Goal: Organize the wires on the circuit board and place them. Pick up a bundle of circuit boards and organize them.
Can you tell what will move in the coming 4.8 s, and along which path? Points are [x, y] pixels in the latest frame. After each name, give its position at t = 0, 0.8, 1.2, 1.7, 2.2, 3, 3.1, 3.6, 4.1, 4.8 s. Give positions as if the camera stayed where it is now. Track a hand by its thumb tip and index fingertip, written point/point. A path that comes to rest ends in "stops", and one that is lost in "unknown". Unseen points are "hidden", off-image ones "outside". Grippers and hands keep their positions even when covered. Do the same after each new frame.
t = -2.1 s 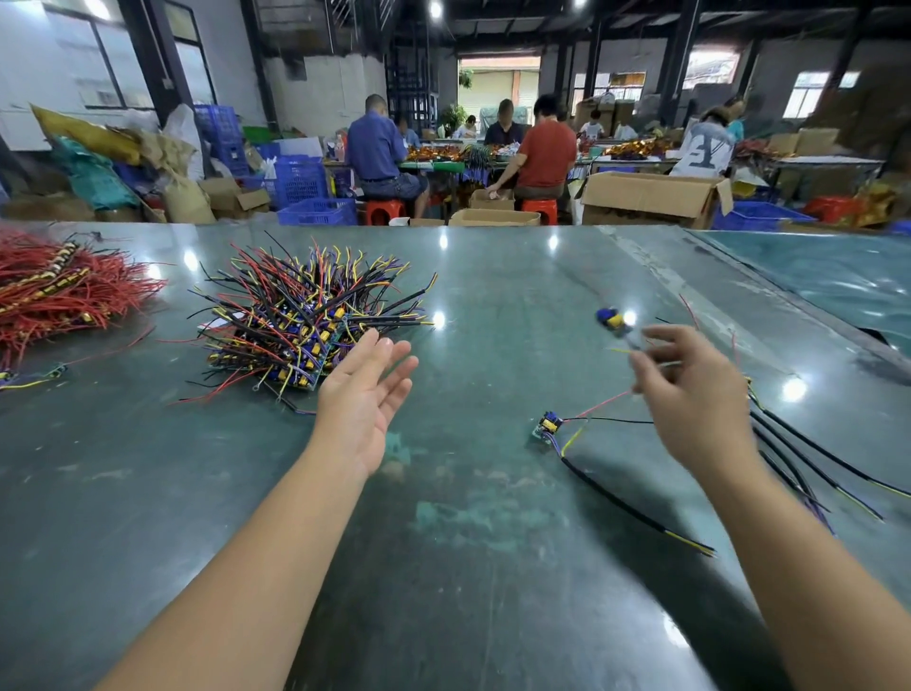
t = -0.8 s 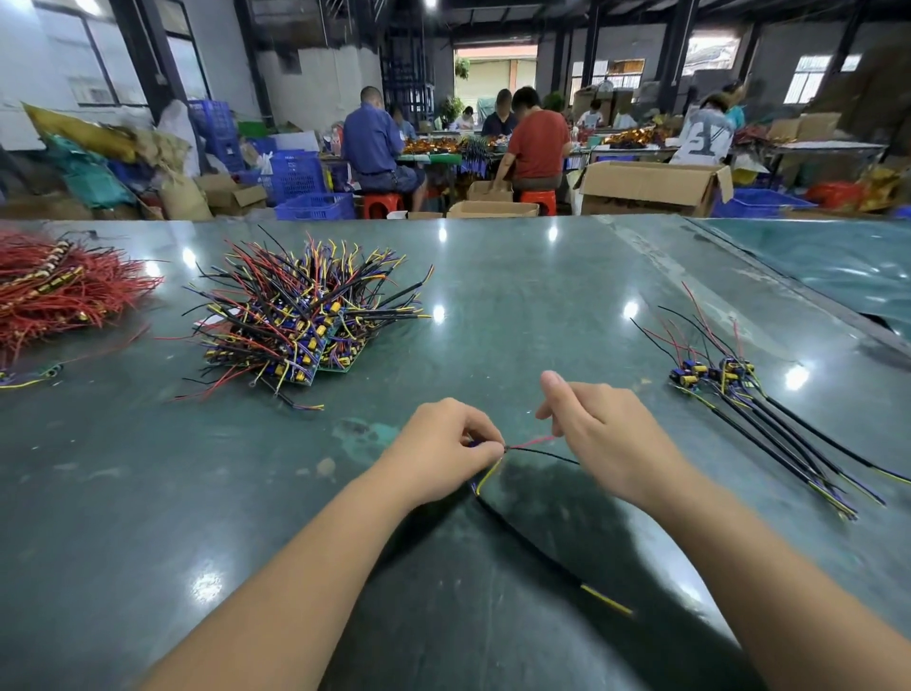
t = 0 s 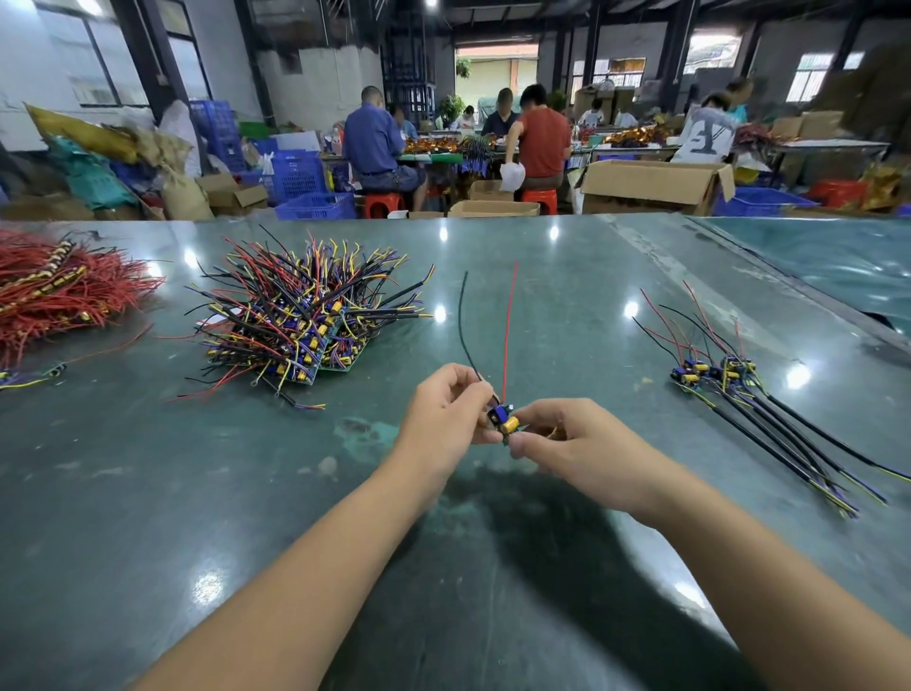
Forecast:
small wired circuit board: [504, 419] [491, 436] [501, 421] [483, 376] [487, 378] [500, 371] [498, 368] [515, 378] [516, 375] [499, 384]
left hand: [482, 389]/[487, 396] [373, 333]/[414, 340] [487, 368]/[495, 375] [483, 374]/[483, 358] [487, 376]/[488, 364] [497, 367]/[489, 355] [498, 367]/[488, 354] [519, 393]/[519, 368] [520, 388]/[524, 364] [498, 375]/[494, 369]
right hand: [504, 435]/[494, 438] [503, 443]/[496, 448] [504, 432]/[503, 399] [545, 404]/[506, 398] [521, 406]/[518, 418] [543, 377]/[544, 379] [528, 379]/[532, 389] [547, 391]/[541, 437] [545, 391]/[538, 416] [529, 394]/[532, 400]

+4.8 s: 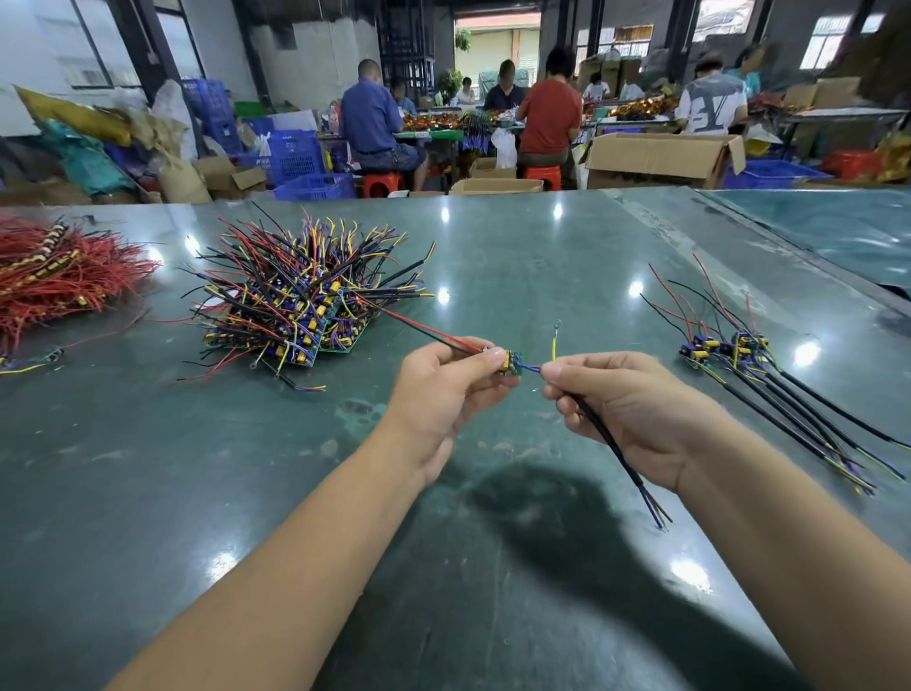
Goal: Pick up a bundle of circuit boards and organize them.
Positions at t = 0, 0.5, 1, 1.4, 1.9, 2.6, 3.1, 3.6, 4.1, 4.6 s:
small wired circuit board: [504, 363] [507, 375] [497, 369] [489, 370] [479, 375] [468, 367] [468, 364] [448, 361] [478, 362] [470, 380]
left hand: [504, 353]/[499, 347] [512, 368]/[508, 359] [513, 365]/[504, 351] [505, 356]/[488, 351] [507, 368]/[500, 365] [480, 349]/[478, 348] [478, 346]/[476, 343] [460, 343]/[455, 341] [375, 310]/[427, 316] [317, 324]/[367, 315]
right hand: [535, 372]/[539, 379] [545, 373]/[548, 384] [537, 384]/[544, 394] [526, 387]/[530, 407] [524, 386]/[536, 418] [543, 369]/[561, 386] [544, 369]/[605, 408] [521, 392]/[576, 414] [522, 379]/[541, 400] [509, 390]/[542, 412]

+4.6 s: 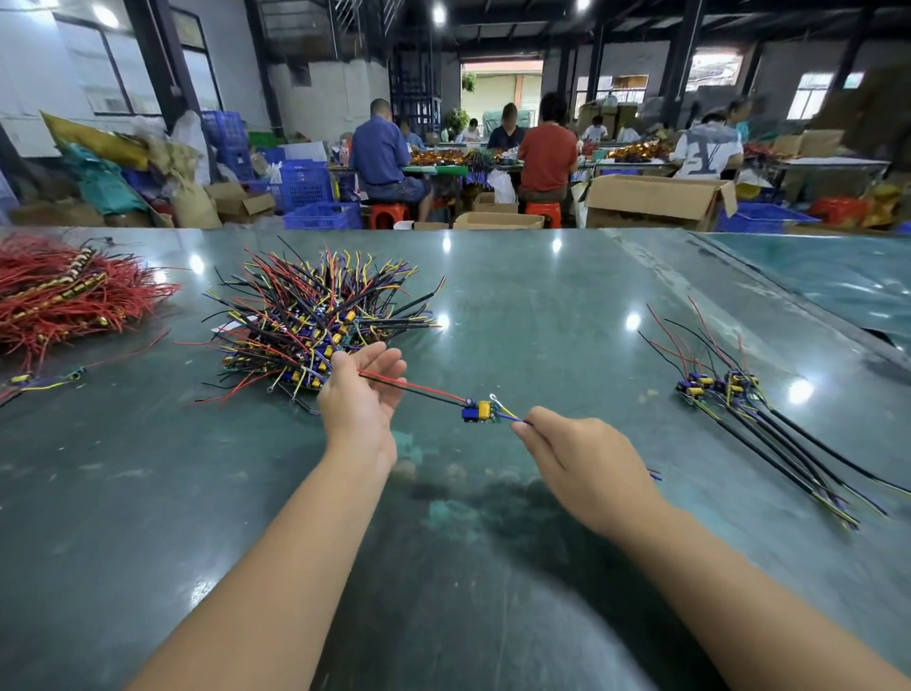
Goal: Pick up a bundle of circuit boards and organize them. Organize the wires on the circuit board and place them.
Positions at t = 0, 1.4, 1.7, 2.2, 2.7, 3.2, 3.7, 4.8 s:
small wired circuit board: [478, 410] [670, 391] stops
panel of wired circuit boards: [303, 362] [303, 362] [303, 362] [298, 351] [290, 337] [302, 324] [518, 417] [554, 363]
left hand: [335, 353]/[382, 345] [419, 365]/[428, 357] [404, 367]/[416, 353] [315, 335]/[266, 360] [282, 305]/[281, 307] [292, 271]/[298, 277] [498, 362]/[506, 349] [474, 366]/[523, 346]
right hand: [515, 421]/[546, 443] [700, 419]/[680, 414] [656, 398]/[646, 389] [601, 416]/[581, 415] [594, 417]/[577, 420] [588, 419]/[568, 422] [524, 395]/[499, 408] [573, 367]/[556, 367]

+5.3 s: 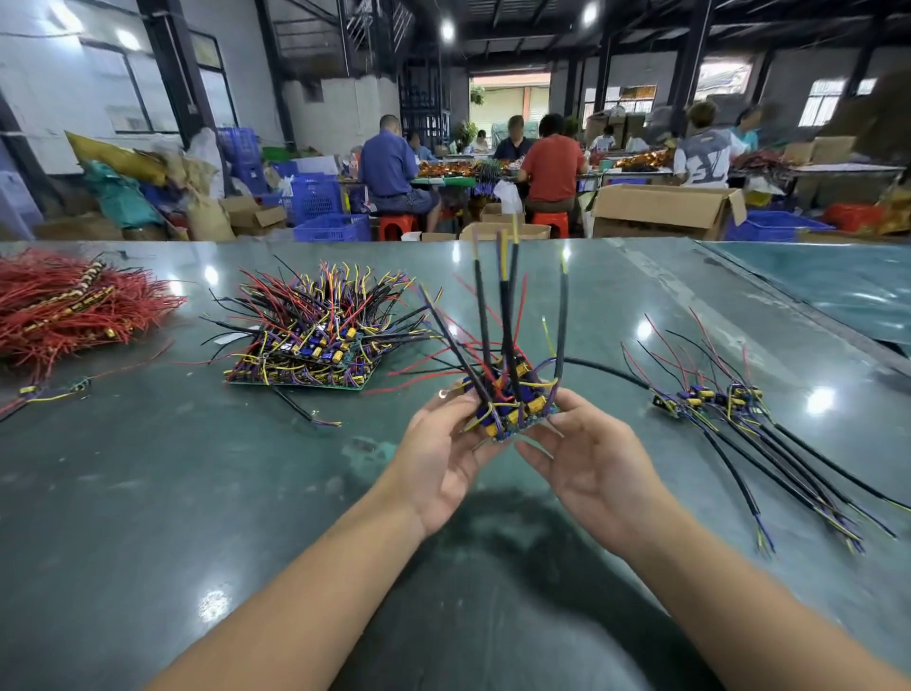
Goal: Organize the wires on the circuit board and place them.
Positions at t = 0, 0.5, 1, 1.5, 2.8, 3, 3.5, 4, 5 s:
panel of wired circuit boards: [510, 399] [527, 418] [527, 431] [522, 428] [457, 378] stops
small wired circuit board: hidden hidden hidden hidden [420, 376] [470, 402] [498, 413] [507, 409] [505, 419]
small wired circuit board with green underside: hidden hidden hidden hidden [397, 376] [440, 393] [477, 408] [473, 399] [416, 403]
left hand: [479, 397]/[494, 381] [504, 412]/[519, 400] [498, 421]/[520, 412] [493, 418]/[518, 415] [410, 368]/[391, 359] [457, 388]/[445, 380] [479, 412]/[486, 403] [468, 393]/[479, 394] [506, 416]/[513, 411]
right hand: [538, 428]/[517, 390] [545, 403]/[526, 398] [541, 417]/[521, 422] [540, 414]/[516, 419] [484, 369]/[487, 390] [473, 394]/[465, 402] [507, 419]/[487, 411] [512, 415]/[496, 403] [507, 416]/[504, 414]

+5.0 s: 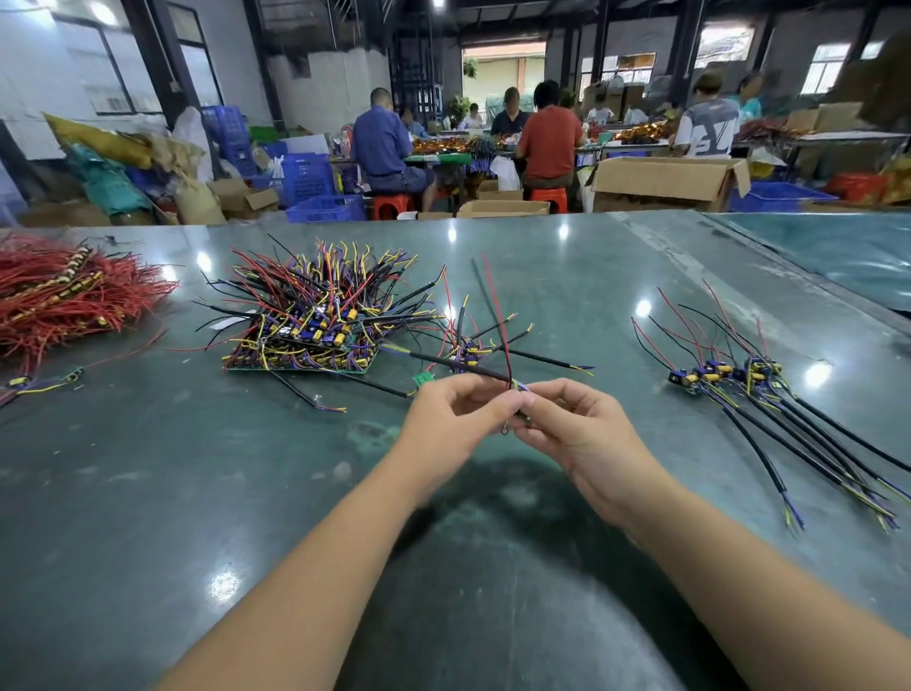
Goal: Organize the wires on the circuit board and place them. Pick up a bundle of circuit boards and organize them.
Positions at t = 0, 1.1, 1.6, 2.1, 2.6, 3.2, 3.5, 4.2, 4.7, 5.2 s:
small wired circuit board: [518, 400] [490, 399] [498, 402] [475, 417] [473, 426] [515, 413] [484, 390] [475, 380] [480, 382] [477, 394]
left hand: [519, 397]/[527, 392] [476, 377]/[475, 380] [489, 377]/[489, 382] [432, 358]/[440, 365] [369, 352]/[373, 344] [516, 397]/[524, 391] [478, 371]/[487, 373] [465, 359]/[472, 362] [471, 361]/[480, 368] [502, 405]/[480, 381]
right hand: [521, 397]/[517, 395] [515, 388]/[531, 413] [503, 402]/[519, 385] [474, 420]/[486, 412] [472, 436]/[482, 425] [511, 401]/[513, 402] [536, 382]/[525, 394] [524, 400]/[510, 377] [515, 416]/[520, 406] [518, 411]/[531, 397]

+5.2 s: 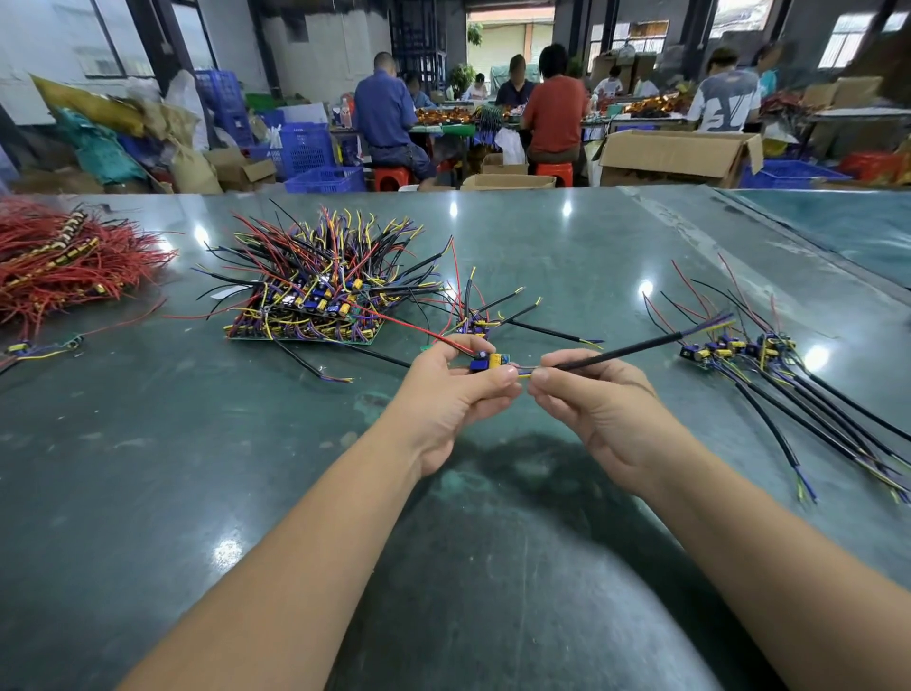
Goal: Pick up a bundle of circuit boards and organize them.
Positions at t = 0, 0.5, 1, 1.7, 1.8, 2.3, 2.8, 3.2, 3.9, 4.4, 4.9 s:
small wired circuit board: [488, 363] [490, 355] [491, 353] [471, 356] [471, 357] [436, 347] [407, 321] [468, 333] [457, 343] [473, 361] [495, 356]
left hand: [514, 374]/[491, 350] [521, 369]/[497, 342] [520, 365]/[496, 339] [498, 367]/[476, 345] [496, 367]/[476, 345] [463, 343]/[438, 330] [435, 316]/[405, 306] [496, 336]/[470, 317] [486, 343]/[465, 332] [427, 310]/[467, 322] [355, 301]/[392, 302]
right hand: [531, 381]/[545, 366] [546, 365]/[550, 352] [547, 378]/[545, 364] [637, 324]/[611, 323] [649, 323]/[624, 324] [614, 331]/[596, 331] [590, 310]/[569, 308] [655, 310]/[652, 305] [526, 379]/[515, 350] [532, 385]/[519, 382] [556, 368]/[542, 367]

